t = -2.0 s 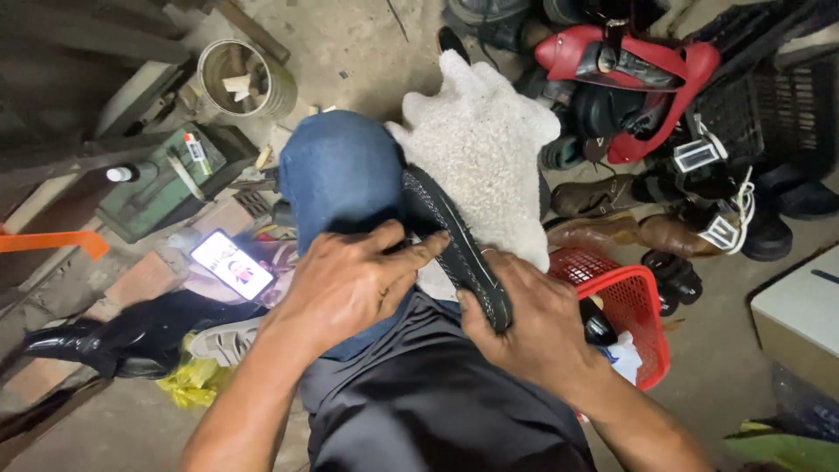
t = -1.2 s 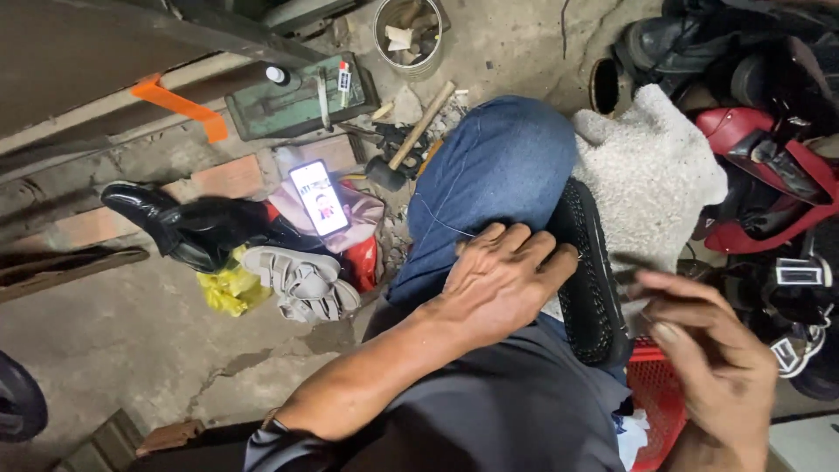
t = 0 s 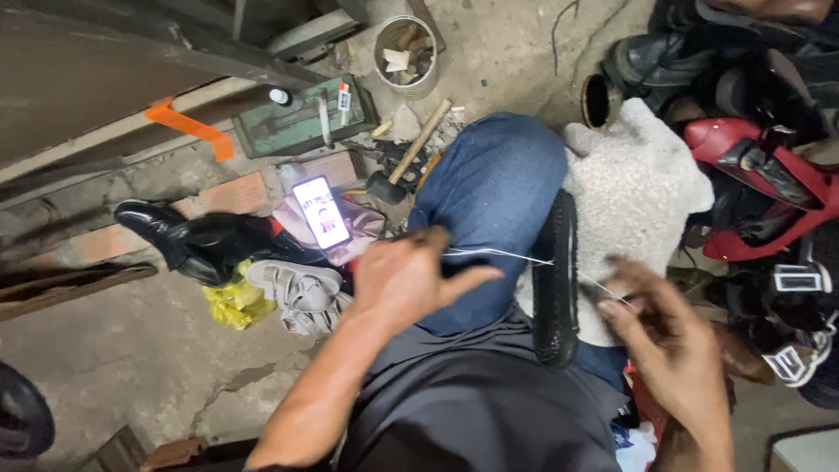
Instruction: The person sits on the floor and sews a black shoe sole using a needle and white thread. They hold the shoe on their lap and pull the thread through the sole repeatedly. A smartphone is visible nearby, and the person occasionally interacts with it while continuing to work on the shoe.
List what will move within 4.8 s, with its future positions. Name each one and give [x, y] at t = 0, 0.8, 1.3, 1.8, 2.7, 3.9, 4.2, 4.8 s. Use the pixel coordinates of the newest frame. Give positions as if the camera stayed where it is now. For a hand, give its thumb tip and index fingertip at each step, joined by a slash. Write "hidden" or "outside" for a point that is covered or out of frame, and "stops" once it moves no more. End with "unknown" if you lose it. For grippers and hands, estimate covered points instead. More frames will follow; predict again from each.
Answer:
black shoe sole: [556, 278] [584, 276] [607, 271] [597, 271] [566, 286] [591, 284] [587, 275] [599, 269]
sewing awl needle: [459, 250] [551, 291] [592, 303] hidden hidden [568, 328] [587, 335] [609, 280]
white thread: [511, 254] [457, 245] [471, 246] [459, 245] [473, 267] [453, 257] stops
left hand: [500, 278]/[443, 251] [532, 281]/[540, 260] [569, 305]/[577, 297] [579, 326]/[576, 305] [438, 279]/[445, 285] [571, 308]/[594, 291] [578, 309]/[602, 298] [555, 313]/[591, 281]
right hand: [609, 309]/[613, 273] [576, 328]/[609, 265] [607, 328]/[620, 287] [602, 324]/[610, 299] [567, 375]/[606, 305] [693, 386]/[646, 306] [634, 343]/[621, 339] [666, 309]/[650, 302]

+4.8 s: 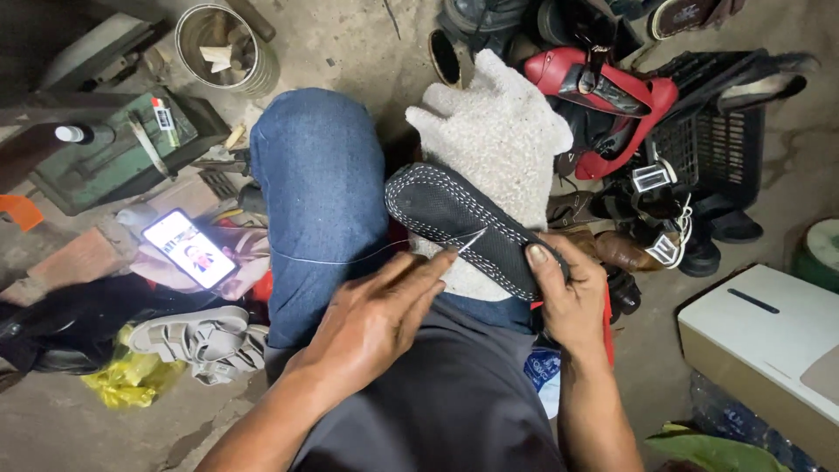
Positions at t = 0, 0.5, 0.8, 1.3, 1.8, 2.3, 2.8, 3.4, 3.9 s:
black shoe sole: [472, 228] [471, 229] [469, 230] [466, 236] [458, 242] [454, 246] [459, 244] [453, 243] [422, 259]
sewing awl needle: [468, 243] [475, 239] [475, 239] hidden hidden hidden hidden [442, 246] [357, 257]
white thread: [341, 260] [341, 260] [341, 260] [341, 260] [341, 260] [320, 249] [312, 246] [310, 244] [408, 245]
left hand: [430, 291]/[450, 249] [437, 288]/[463, 244] [438, 294]/[464, 247] [442, 276]/[468, 238] [419, 277]/[456, 242] [422, 273]/[445, 242] [425, 273]/[450, 243] [407, 273]/[438, 239] [402, 290]/[341, 273]
right hand: [534, 250]/[522, 246] [534, 245]/[523, 261] [528, 253]/[518, 258] [481, 280]/[498, 265] [486, 258]/[494, 222] [527, 267]/[520, 256] [493, 255]/[482, 234] [498, 262]/[485, 227] [471, 278]/[470, 230]

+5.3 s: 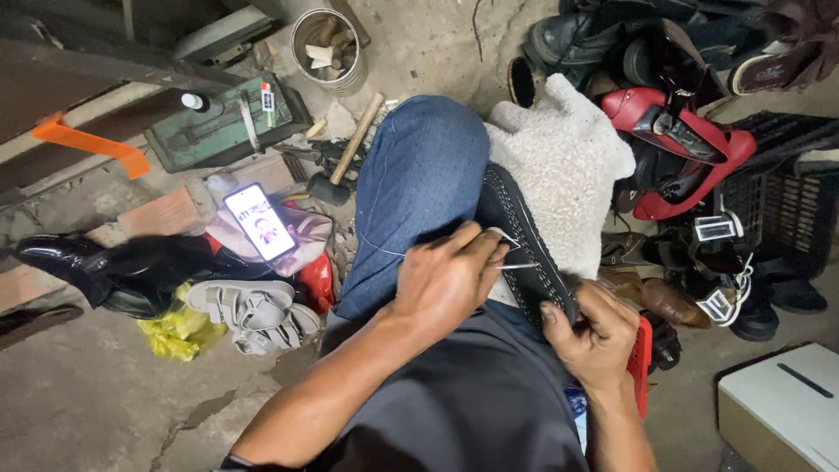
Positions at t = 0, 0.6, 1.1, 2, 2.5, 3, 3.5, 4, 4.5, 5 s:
black shoe sole: [524, 245] [498, 254] [504, 252] [526, 247] [532, 237] [530, 238] [524, 242] [518, 247] [514, 249] [492, 258]
sewing awl needle: [515, 266] [496, 285] [481, 300] [520, 267] [544, 245] [547, 247] hidden hidden hidden [467, 262]
white thread: [391, 250] [413, 270] [393, 270] [384, 267] [384, 267] [384, 267] [384, 267] [384, 267] [380, 267] [458, 261]
left hand: [502, 248]/[496, 240] [324, 298]/[329, 299] [451, 284]/[463, 232] [496, 289]/[526, 266] [505, 277]/[529, 258] [506, 278]/[535, 265] [496, 275]/[532, 246] [474, 274]/[503, 245] [476, 268]/[491, 264] [484, 286]/[438, 262]
right hand: [546, 302]/[570, 319] [652, 254]/[656, 266] [527, 285]/[528, 259] [530, 302]/[561, 305] [586, 266]/[585, 298] [585, 265]/[585, 297] [538, 285]/[551, 268] [560, 259]/[583, 226] [560, 267]/[554, 252] [553, 282]/[553, 238]

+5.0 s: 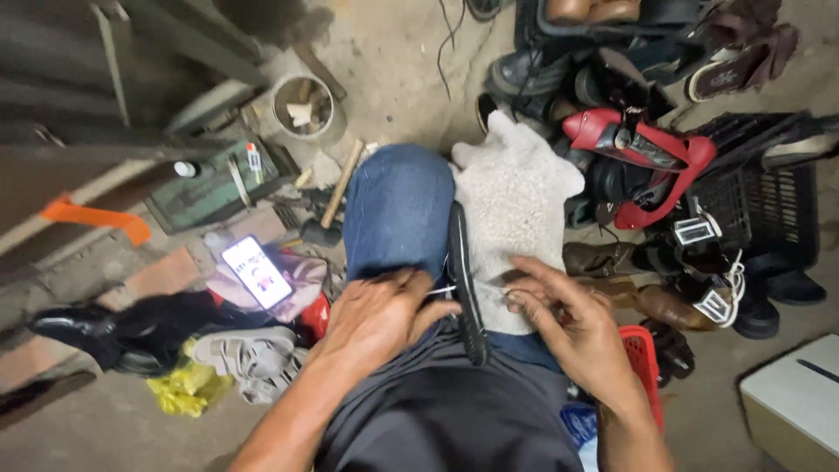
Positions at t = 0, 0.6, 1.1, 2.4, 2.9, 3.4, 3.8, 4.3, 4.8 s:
black shoe sole: [465, 283] [465, 283] [484, 281] [498, 329] [460, 238] [450, 216] [447, 220] [448, 221] [438, 227]
sewing awl needle: [440, 291] [379, 317] hidden [465, 371] [452, 244] [451, 225] [450, 221] [457, 227] [448, 241]
white thread: [448, 288] [435, 263] hidden [452, 242] [368, 238] [481, 236] [490, 249] [480, 234] [421, 274]
left hand: [457, 312]/[414, 294] [414, 307]/[399, 323] [481, 323]/[460, 341] [462, 372]/[469, 359] [430, 266]/[444, 246] [433, 218]/[442, 212] [433, 216]/[431, 220] [434, 225]/[439, 221] [356, 285]/[364, 291]
right hand: [519, 302]/[514, 260] [502, 383]/[508, 347] [487, 327]/[494, 294] [498, 381]/[506, 333] [477, 277]/[477, 264] [468, 242]/[471, 251] [463, 249]/[467, 252] [462, 253]/[465, 245] [431, 279]/[451, 233]

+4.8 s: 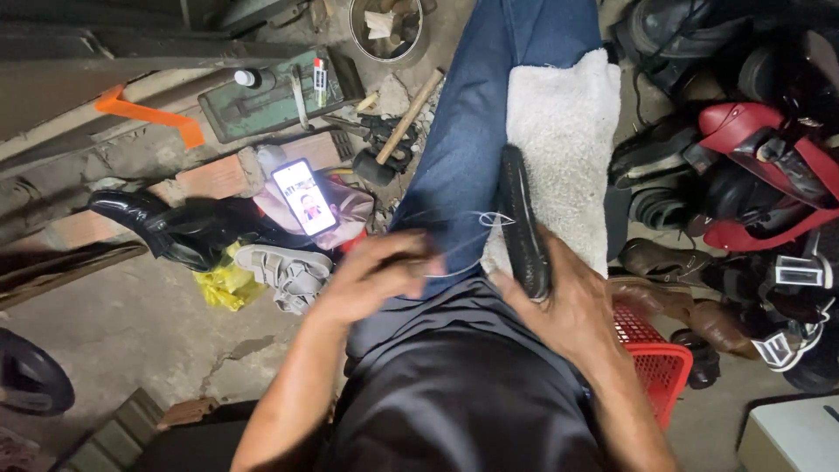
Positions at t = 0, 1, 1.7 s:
black shoe sole: [520, 223] [500, 225] [522, 227]
sewing awl needle: [527, 241] [498, 263] [511, 249]
white thread: [472, 236] [400, 233] [410, 232]
left hand: [423, 273]/[428, 279] [489, 250]/[499, 236] [495, 252]/[509, 228]
right hand: [499, 280]/[532, 231] [568, 264]/[559, 283] [523, 294]/[549, 270]

